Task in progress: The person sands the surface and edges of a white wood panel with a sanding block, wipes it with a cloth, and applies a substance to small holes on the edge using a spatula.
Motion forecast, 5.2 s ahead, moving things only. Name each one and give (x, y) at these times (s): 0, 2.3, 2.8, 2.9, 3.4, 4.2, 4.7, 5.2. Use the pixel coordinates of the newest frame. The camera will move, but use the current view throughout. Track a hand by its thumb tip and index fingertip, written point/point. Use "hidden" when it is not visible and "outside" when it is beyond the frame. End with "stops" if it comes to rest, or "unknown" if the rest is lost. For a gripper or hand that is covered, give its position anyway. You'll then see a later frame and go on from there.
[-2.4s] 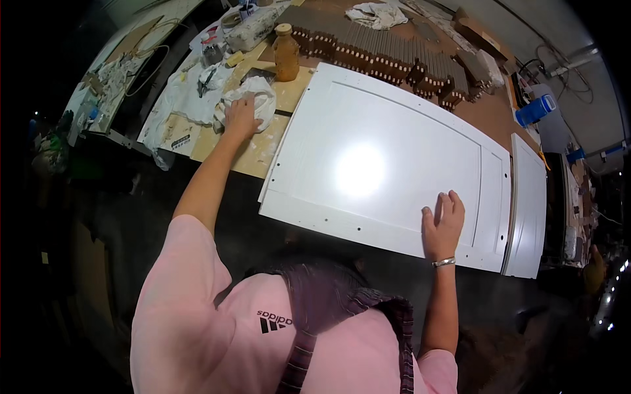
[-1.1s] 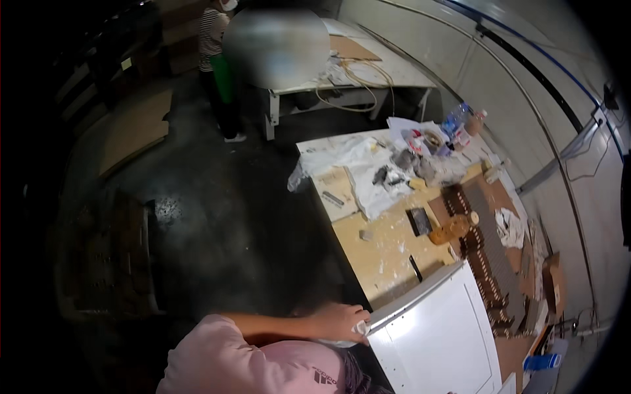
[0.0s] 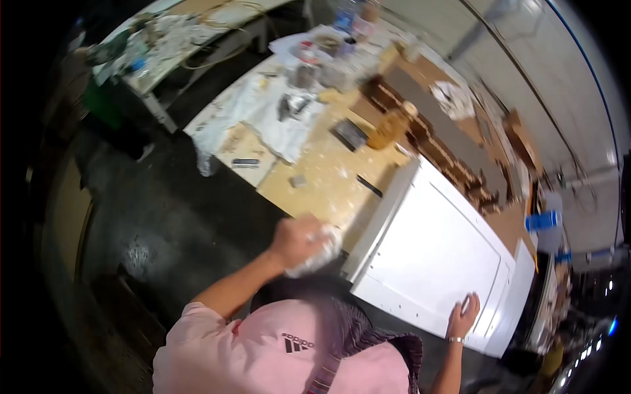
white wiping cloth: (317, 253) (358, 204) stops
left hand: (326, 238)/(326, 225) (375, 265)/(389, 255) (398, 262)/(412, 254) (408, 262)/(422, 255) (535, 334)/(553, 333) unknown

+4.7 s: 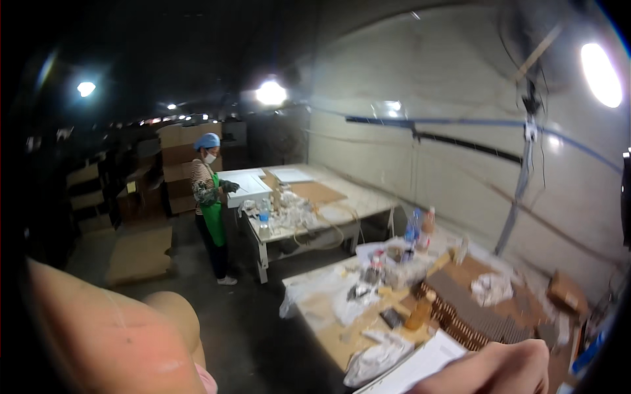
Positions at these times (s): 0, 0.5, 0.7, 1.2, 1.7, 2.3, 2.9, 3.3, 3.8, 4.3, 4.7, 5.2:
white wiping cloth: (378, 360) (378, 360) (378, 360) (382, 352) (381, 353) (344, 376) outside outside outside outside stops
dark grey sanding block: (391, 317) (391, 317) (391, 317) (391, 317) (391, 317) (391, 317) (396, 319) (374, 376) (403, 341) (384, 350) (384, 350) (390, 340)
bottle of amber liquid: (419, 312) (419, 312) (419, 312) (419, 312) (419, 312) (419, 312) (419, 312) (419, 312) (419, 312) (420, 303) (402, 291) (404, 294)
left hand: outside (255, 393)/outside (276, 366)/(282, 379) (367, 354)/(373, 341) (370, 368)/(381, 364) (356, 367)/(364, 365) (391, 321)/(397, 314) (363, 368)/(381, 359) (390, 350)/(399, 338) (423, 312)/(421, 295) (400, 299)/(401, 285) (382, 342)/(398, 333)

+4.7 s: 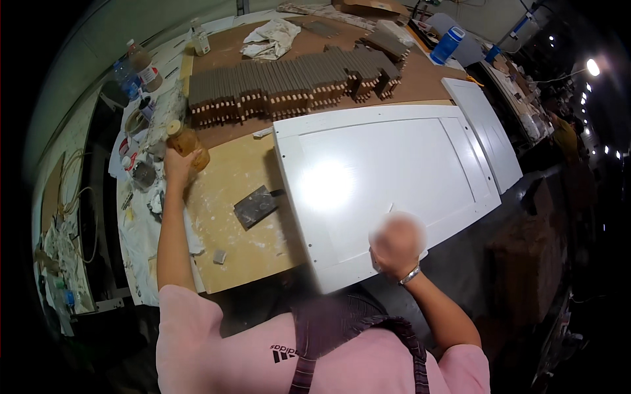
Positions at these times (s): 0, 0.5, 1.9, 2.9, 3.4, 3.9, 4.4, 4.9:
white wiping cloth: (392, 236) (386, 235) (405, 228) (441, 229) (462, 220) (470, 231) (476, 233) (483, 235)
dark grey sanding block: (255, 207) (246, 196) (300, 228) (387, 252) (372, 246) (450, 210) (454, 209) (454, 153)
left hand: (195, 151)/(178, 141) (242, 206)/(242, 181) (289, 221)/(304, 200) (385, 273)/(390, 245) (386, 257)/(388, 231) (445, 225)/(456, 204) (452, 224)/(460, 201) (449, 169)/(458, 151)
right hand: (377, 238)/(384, 238) (374, 231)/(379, 229) (392, 215)/(397, 210) (439, 213)/(440, 208) (441, 218)/(445, 218) (485, 202)/(490, 197) (481, 205)/(486, 200) (479, 210)/(476, 204)

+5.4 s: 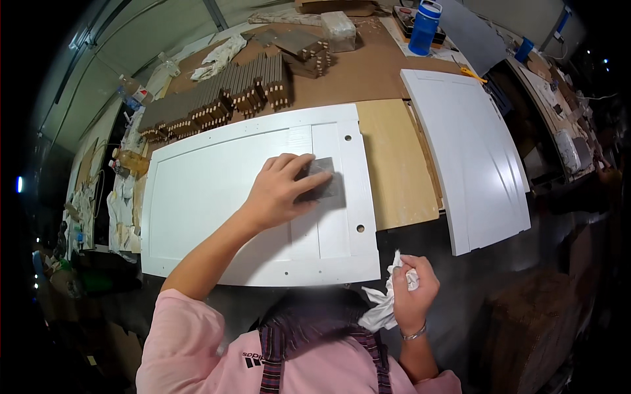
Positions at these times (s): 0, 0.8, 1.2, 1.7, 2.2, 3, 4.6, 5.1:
white wiping cloth: (386, 298) (346, 239) (345, 245) (348, 246) (348, 245) (351, 244) (265, 223) (259, 229)
dark grey sanding block: (315, 180) (275, 120) (260, 130) (196, 146) (249, 122) (155, 161) (143, 272) (210, 283)
left hand: (302, 187)/(317, 158) (267, 138)/(278, 116) (247, 147)/(260, 126) (194, 161)/(197, 142) (253, 138)/(259, 121) (160, 174)/(160, 156) (162, 273)/(145, 266) (223, 297)/(209, 280)
right hand: (387, 271)/(395, 259) (321, 250)/(328, 228) (328, 253)/(333, 232) (336, 251)/(340, 230) (338, 252)/(341, 232) (345, 248)/(346, 226) (277, 231)/(260, 208) (270, 228)/(251, 215)

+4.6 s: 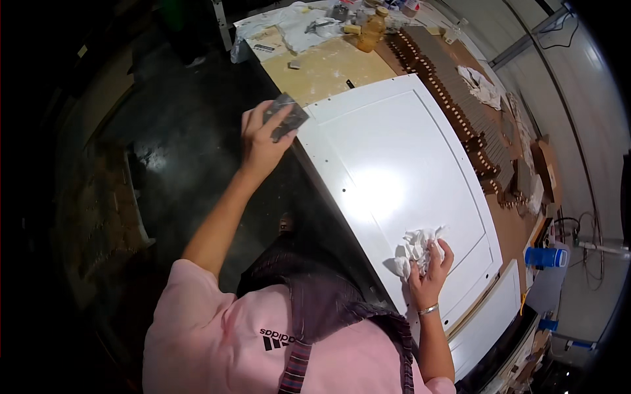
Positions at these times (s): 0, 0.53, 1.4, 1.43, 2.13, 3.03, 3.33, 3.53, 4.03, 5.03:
white wiping cloth: (416, 251) (415, 253) (413, 344) (411, 348) (394, 351) (397, 349) (402, 354) (404, 351) (425, 328) (377, 220)
dark grey sanding block: (285, 116) (348, 235) (405, 336) (402, 332) (406, 332) (416, 286) (407, 283) (393, 257) (291, 63) (326, 94)
small grey sanding pad: (294, 65) (294, 65) hidden hidden hidden hidden hidden hidden hidden (347, 81)
left hand: (299, 146)/(299, 119) (336, 251)/(358, 238) (386, 333)/(404, 344) (383, 328)/(402, 340) (384, 327)/(406, 338) (384, 286)/(412, 274) (376, 287)/(403, 277) (362, 264)/(391, 252) (289, 81)/(295, 61) (338, 88)/(350, 79)
right hand: (414, 264)/(429, 244) (420, 262)/(427, 244) (420, 336)/(423, 334) (419, 340)/(422, 336) (399, 344)/(416, 336) (413, 331)/(403, 337) (413, 335)/(412, 345) (412, 334)/(413, 342) (453, 322)/(444, 322) (384, 221)/(392, 215)

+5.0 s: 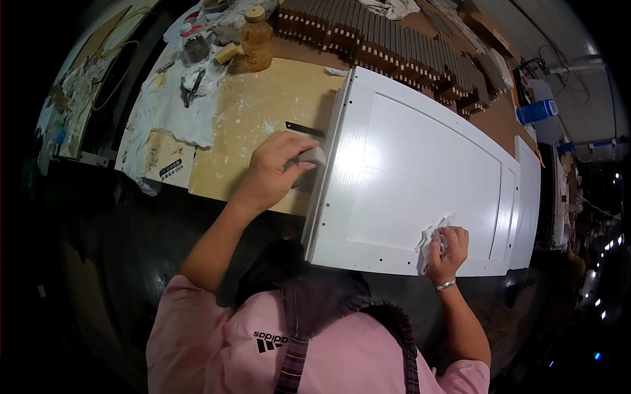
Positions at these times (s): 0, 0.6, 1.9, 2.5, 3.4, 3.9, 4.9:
white wiping cloth: (432, 244) (431, 248) (429, 245) (430, 243) (412, 206) (401, 185) (320, 210)
small grey sanding pad: (313, 157) (337, 136) (329, 139) (229, 140) stops
left hand: (305, 166)/(309, 146) (335, 143)/(339, 127) (322, 148)/(327, 131) (230, 145)/(227, 133) (226, 207)/(220, 198) (190, 210)/(191, 203) (307, 234)/(335, 238)
right hand: (438, 240)/(440, 231) (435, 245)/(439, 236) (430, 247)/(434, 239) (431, 241)/(434, 236) (437, 223)/(439, 215) (417, 164)/(419, 165) (349, 231)/(355, 232)

